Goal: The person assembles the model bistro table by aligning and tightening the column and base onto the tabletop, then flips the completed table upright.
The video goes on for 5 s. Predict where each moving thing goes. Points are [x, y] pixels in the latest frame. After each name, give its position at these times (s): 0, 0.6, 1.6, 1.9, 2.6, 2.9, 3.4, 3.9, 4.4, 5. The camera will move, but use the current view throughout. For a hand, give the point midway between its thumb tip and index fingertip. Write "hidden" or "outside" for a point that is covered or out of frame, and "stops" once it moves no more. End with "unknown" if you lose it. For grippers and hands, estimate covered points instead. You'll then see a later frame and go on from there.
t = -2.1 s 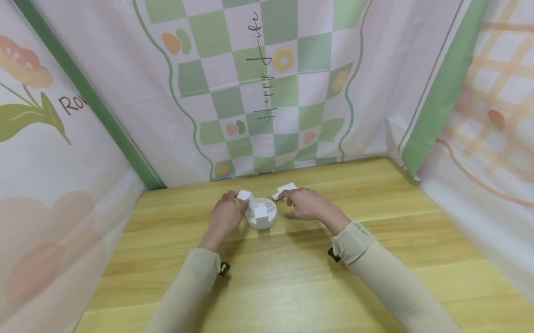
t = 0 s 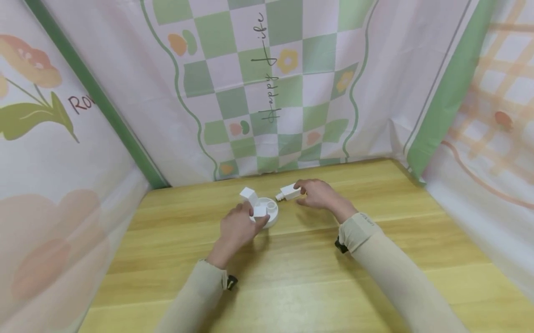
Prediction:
left hand: [270, 216] [264, 213] [260, 210] stops
right hand: [307, 195] [310, 192] [308, 188] [308, 190] [308, 193] [307, 190] [307, 188] [308, 185] [306, 183] [302, 184]

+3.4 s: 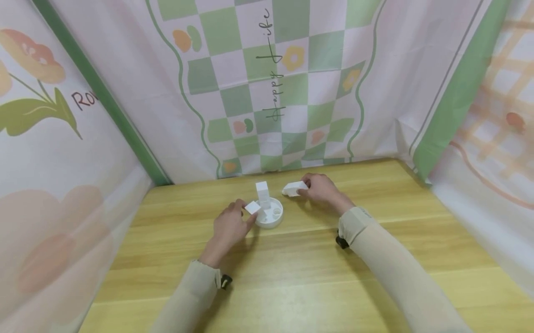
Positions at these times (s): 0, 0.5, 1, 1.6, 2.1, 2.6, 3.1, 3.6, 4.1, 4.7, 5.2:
white rectangular screw-in table leg: [295, 189] [297, 187] [296, 186] [291, 188] [288, 191] [285, 197] [282, 202] [280, 201] [278, 204] [276, 206] [272, 205]
right hand: [311, 187] [312, 185] [310, 183] [306, 184] [301, 189] [297, 194] [293, 199] [288, 197] [290, 201] [287, 203] [285, 202]

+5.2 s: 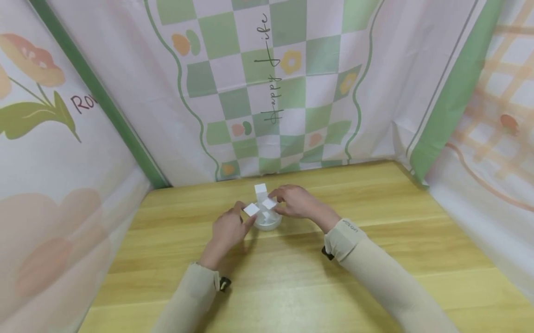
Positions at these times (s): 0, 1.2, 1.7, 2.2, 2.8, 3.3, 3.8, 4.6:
right hand: [283, 204] [285, 198] [289, 201] [290, 204] [290, 205] [290, 205] [290, 204] [293, 216]

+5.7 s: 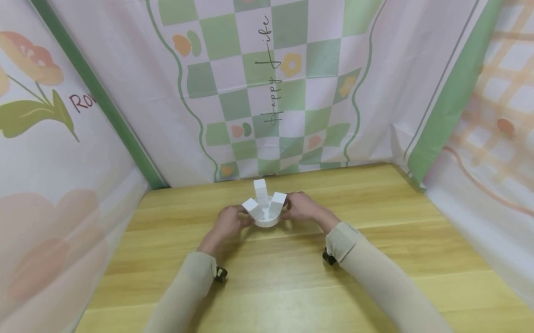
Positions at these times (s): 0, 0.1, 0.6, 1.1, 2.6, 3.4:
round white model tabletop with two attached legs: [265, 213] [266, 212] [265, 206] [264, 201] [270, 198] [270, 195]
white rectangular screw-in table leg: [277, 204] [277, 204] [278, 195] [275, 187] [283, 180] hidden
left hand: [264, 218] [264, 217] [264, 211] [263, 207] [266, 197] [266, 198]
right hand: [292, 213] [293, 212] [291, 207] [289, 202] [296, 196] [297, 196]

